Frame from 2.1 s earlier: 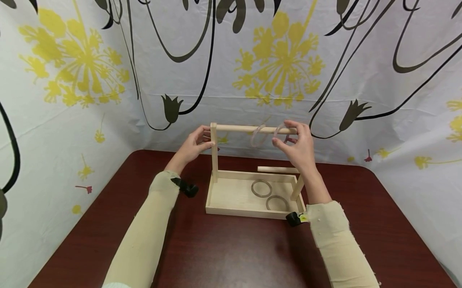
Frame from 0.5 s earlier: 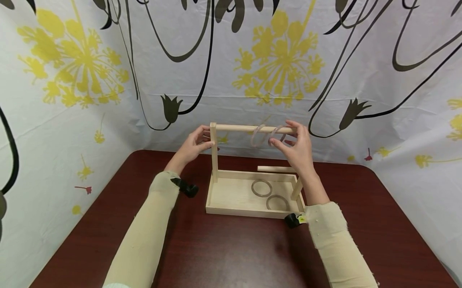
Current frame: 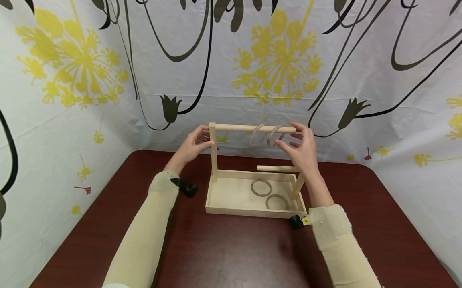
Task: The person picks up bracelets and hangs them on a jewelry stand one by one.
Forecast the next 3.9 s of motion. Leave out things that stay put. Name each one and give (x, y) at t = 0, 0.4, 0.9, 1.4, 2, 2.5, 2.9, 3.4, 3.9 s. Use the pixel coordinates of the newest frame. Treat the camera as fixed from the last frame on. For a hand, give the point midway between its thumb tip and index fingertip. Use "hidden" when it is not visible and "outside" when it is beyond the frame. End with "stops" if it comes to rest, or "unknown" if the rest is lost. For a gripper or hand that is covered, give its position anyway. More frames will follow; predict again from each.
left hand: (218, 137) (218, 137) (218, 137) (218, 137) (218, 137) (218, 137) (218, 137) (218, 136) (219, 148)
right hand: (288, 131) (292, 133) (298, 136) (300, 140) (302, 150) (302, 159) (303, 167) (305, 171) (305, 171)

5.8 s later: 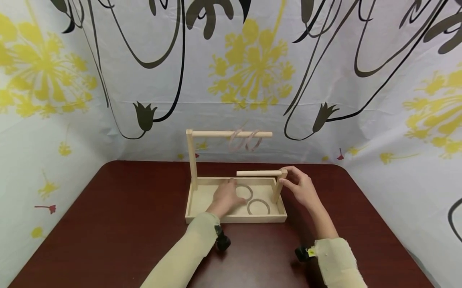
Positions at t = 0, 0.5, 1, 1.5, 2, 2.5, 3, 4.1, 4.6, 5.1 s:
pinkish-grey bracelet: (243, 193) (242, 193) (239, 190) (236, 184) (232, 180) (231, 178) (232, 177) (243, 176) (252, 177) (259, 177)
left hand: (246, 192) (245, 195) (242, 190) (237, 186) (235, 181) (235, 178) (236, 177) (246, 176) (254, 177) (263, 177)

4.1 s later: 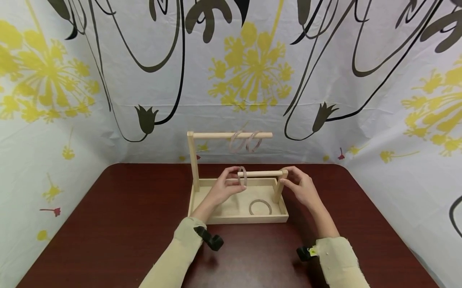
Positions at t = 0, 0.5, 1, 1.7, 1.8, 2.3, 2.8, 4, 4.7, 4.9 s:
pinkish-grey bracelet: (243, 177) (253, 177) (260, 177) (262, 177) stops
pinkish-grey bracelet: (260, 208) (260, 208) (260, 208) (260, 208) (260, 208) (260, 208) (260, 208) (260, 208) (254, 206) (245, 198)
left hand: (247, 177) (255, 177) (263, 177) (266, 177) (265, 178) (261, 181) (259, 187) (263, 206) (257, 203) (247, 195)

